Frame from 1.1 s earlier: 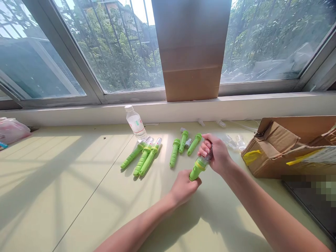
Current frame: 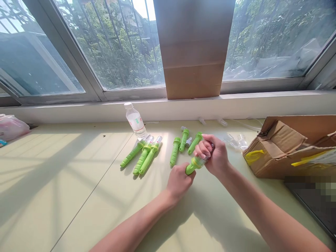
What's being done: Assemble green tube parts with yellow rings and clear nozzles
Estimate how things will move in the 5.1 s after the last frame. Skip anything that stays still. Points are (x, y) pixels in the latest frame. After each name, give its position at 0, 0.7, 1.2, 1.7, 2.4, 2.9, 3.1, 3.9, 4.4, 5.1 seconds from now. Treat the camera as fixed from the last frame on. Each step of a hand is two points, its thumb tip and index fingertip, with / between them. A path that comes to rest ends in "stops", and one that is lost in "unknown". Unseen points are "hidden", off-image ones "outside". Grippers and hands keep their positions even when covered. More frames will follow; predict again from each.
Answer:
green tube with clear nozzle: (192, 167) (195, 174) (190, 179) (193, 172) (192, 174) (191, 171) (190, 169) (192, 160) (187, 155) (163, 150)
left hand: (192, 172)/(185, 176) (202, 186)/(190, 184) (199, 193)/(191, 194) (199, 184)/(188, 183) (203, 189)/(190, 185) (193, 175)/(185, 180) (187, 172)/(186, 178) (188, 163)/(190, 160) (186, 160)/(183, 159) (162, 159)/(168, 153)
right hand: (202, 136)/(213, 151) (199, 140)/(216, 154) (201, 140)/(218, 154) (201, 139)/(217, 154) (199, 141)/(219, 158) (202, 139)/(215, 158) (204, 138)/(216, 159) (209, 137)/(211, 143) (204, 136)/(201, 136) (200, 140)/(199, 139)

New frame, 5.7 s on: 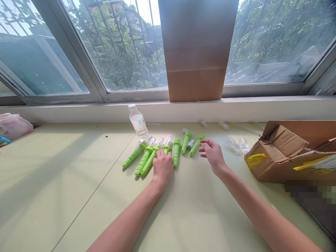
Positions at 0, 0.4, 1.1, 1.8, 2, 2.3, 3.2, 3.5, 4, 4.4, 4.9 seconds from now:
green ribbed tube: (176, 153) (178, 150) (176, 153) (179, 151) (182, 151) (182, 151) (191, 149) (189, 151) (190, 152) stops
left hand: (164, 160)/(168, 159) (177, 156)/(176, 154) (180, 162)/(175, 152) (181, 161)/(180, 151) (182, 161)/(181, 151) (182, 161)/(181, 151) (182, 160)/(184, 150) (180, 159)/(180, 149) stops
right hand: (201, 144)/(200, 143) (201, 144)/(199, 143) (204, 152)/(207, 154) (210, 153)/(211, 153) (211, 154)/(209, 153) (207, 148)/(206, 151) (208, 152)/(205, 151) (206, 146)/(202, 145) (205, 147)/(201, 145) (206, 150)/(200, 146) (204, 150)/(208, 155)

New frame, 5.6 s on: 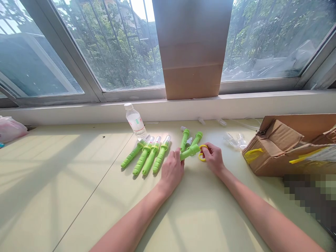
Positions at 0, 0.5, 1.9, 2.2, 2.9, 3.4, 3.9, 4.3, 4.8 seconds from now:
green ribbed tube: (188, 153) (188, 152) (194, 155) (195, 155) (194, 154) (194, 154) (194, 153) (190, 151) (188, 151)
yellow ring: (203, 148) (199, 145) (205, 149) (205, 148) (204, 148) (203, 149) (205, 147) (197, 158) (200, 156)
left hand: (180, 159)/(180, 150) (180, 159)/(179, 152) (184, 161)/(185, 157) (183, 161)/(187, 155) (180, 160)/(187, 153) (181, 159)/(187, 153) (183, 159)/(187, 152) (183, 158)/(184, 153) (182, 157)/(183, 153)
right hand: (202, 147)/(200, 151) (199, 146)/(197, 147) (200, 151)/(204, 152) (200, 150)/(205, 150) (200, 150)/(203, 148) (200, 151)/(205, 151) (200, 150)/(203, 150) (200, 151)/(202, 153) (200, 156)/(198, 160)

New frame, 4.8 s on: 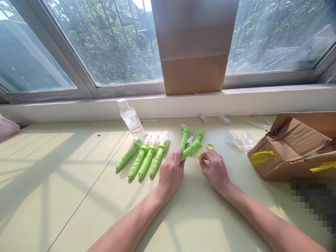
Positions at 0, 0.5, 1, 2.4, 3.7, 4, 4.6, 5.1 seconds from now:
green ribbed tube: (189, 151) (195, 157) (195, 156) (194, 158) (194, 159) stops
yellow ring: (202, 157) (209, 149) (207, 151) stops
left hand: (182, 159)/(183, 154) (187, 162)/(186, 158) (188, 162)/(187, 158) (188, 162)/(188, 157) (187, 165)/(187, 157) (187, 165)/(187, 157) (189, 167)/(189, 157) (190, 168)/(190, 161)
right hand: (201, 157)/(199, 161) (209, 149)/(207, 151) (208, 151)/(205, 155) (204, 153)/(206, 153) (203, 154)/(207, 156) (203, 154)/(208, 157) (197, 158)/(207, 156) (198, 156)/(208, 158)

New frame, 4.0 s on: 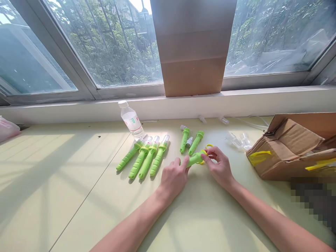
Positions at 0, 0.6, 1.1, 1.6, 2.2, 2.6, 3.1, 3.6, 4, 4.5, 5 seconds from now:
yellow ring: (204, 153) (206, 154) (205, 153) (204, 152) (202, 149) (201, 148) (201, 149) (203, 156) (201, 160) stops
left hand: (187, 165)/(187, 158) (189, 167)/(189, 158) (190, 169)/(190, 162) (191, 168)/(190, 164) (192, 164)/(191, 168) (191, 163)/(190, 167) (190, 164)/(190, 160) (190, 167)/(191, 163) (193, 169)/(184, 173) (194, 168)/(189, 174) (194, 167)/(188, 174)
right hand: (202, 154)/(207, 158) (196, 159)/(207, 157) (198, 157)/(208, 158) (197, 159)/(206, 157) (202, 155)/(206, 154) (206, 152)/(204, 153) (205, 151)/(202, 151) (204, 153)/(196, 154) (202, 157)/(196, 162) (203, 159)/(197, 154) (202, 159)/(196, 155)

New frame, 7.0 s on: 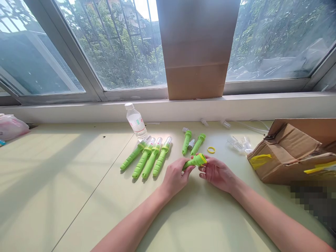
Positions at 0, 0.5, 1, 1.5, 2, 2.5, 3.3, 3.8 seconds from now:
left hand: (191, 165)/(193, 163) (192, 164)/(194, 156) (193, 167)/(196, 159) (192, 166)/(196, 157) (193, 165)/(194, 156) (193, 166)/(195, 161) (192, 166)/(193, 161) (193, 166)/(189, 162)

